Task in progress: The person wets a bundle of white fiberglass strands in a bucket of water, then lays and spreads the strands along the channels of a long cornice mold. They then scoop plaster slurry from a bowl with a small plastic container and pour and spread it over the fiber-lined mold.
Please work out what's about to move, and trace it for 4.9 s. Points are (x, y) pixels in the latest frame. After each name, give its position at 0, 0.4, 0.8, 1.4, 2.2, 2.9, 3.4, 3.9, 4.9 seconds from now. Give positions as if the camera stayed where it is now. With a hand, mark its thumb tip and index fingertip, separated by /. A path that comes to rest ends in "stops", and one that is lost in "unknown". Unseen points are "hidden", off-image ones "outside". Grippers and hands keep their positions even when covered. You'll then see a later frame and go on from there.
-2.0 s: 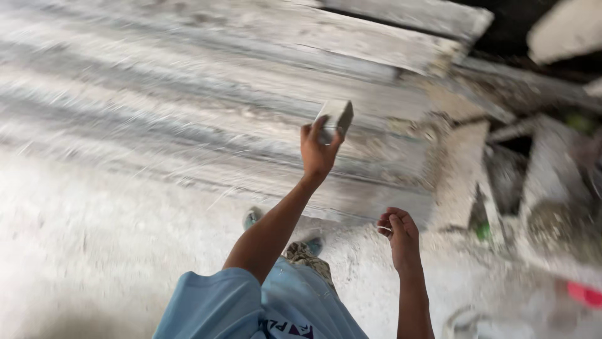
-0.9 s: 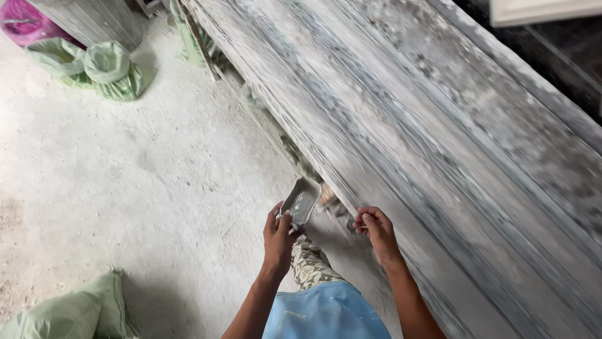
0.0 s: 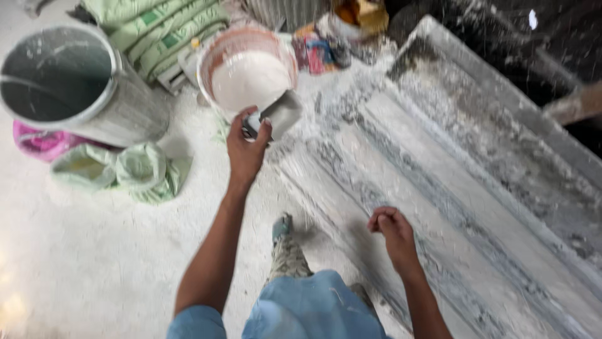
small rectangular plastic container: (276, 117) (264, 113) (254, 109) (281, 60) (394, 104) (402, 113) (463, 161) (578, 259) outside
left hand: (267, 125)/(257, 113) (263, 104)/(265, 91) (259, 90)/(257, 89) (258, 68)/(264, 57) (385, 95)/(385, 92) (401, 105)/(399, 94) (466, 157)/(464, 144) (585, 258)/(587, 241) outside
right hand: (383, 217)/(376, 214) (382, 204)/(377, 199) (373, 199)/(368, 194) (401, 218)/(396, 212) (449, 300)/(446, 291) (433, 320)/(432, 311) outside outside outside

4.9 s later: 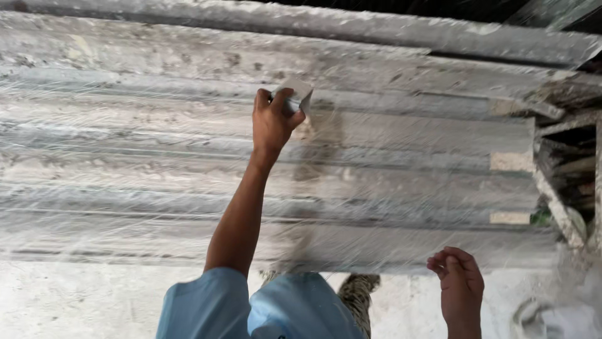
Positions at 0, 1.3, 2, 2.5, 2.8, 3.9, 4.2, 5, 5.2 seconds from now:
small rectangular plastic container: (294, 98) (499, 119) (278, 131) (46, 285) outside hidden hidden outside outside
left hand: (299, 110)/(288, 89) (518, 128)/(508, 108) (297, 151)/(274, 138) (38, 311)/(41, 296) outside outside outside outside outside
right hand: (452, 259)/(448, 250) (579, 222)/(569, 216) (433, 187)/(426, 184) (154, 221)/(151, 222) (11, 213)/(10, 215) outside outside outside outside

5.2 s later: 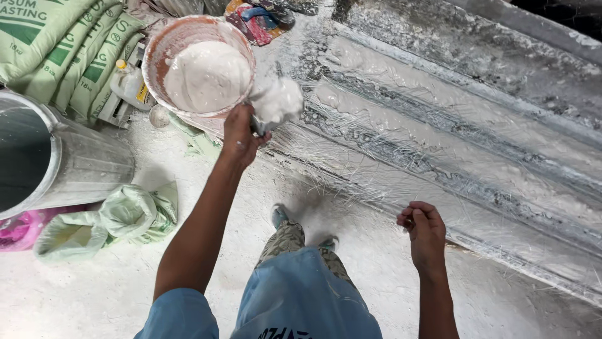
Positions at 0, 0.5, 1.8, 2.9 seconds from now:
small rectangular plastic container: (275, 105) (278, 133) (493, 211) outside
left hand: (250, 105)/(254, 106) (272, 125)/(267, 118) (492, 208)/(489, 194) outside
right hand: (418, 210)/(412, 205) (436, 261)/(433, 253) outside outside

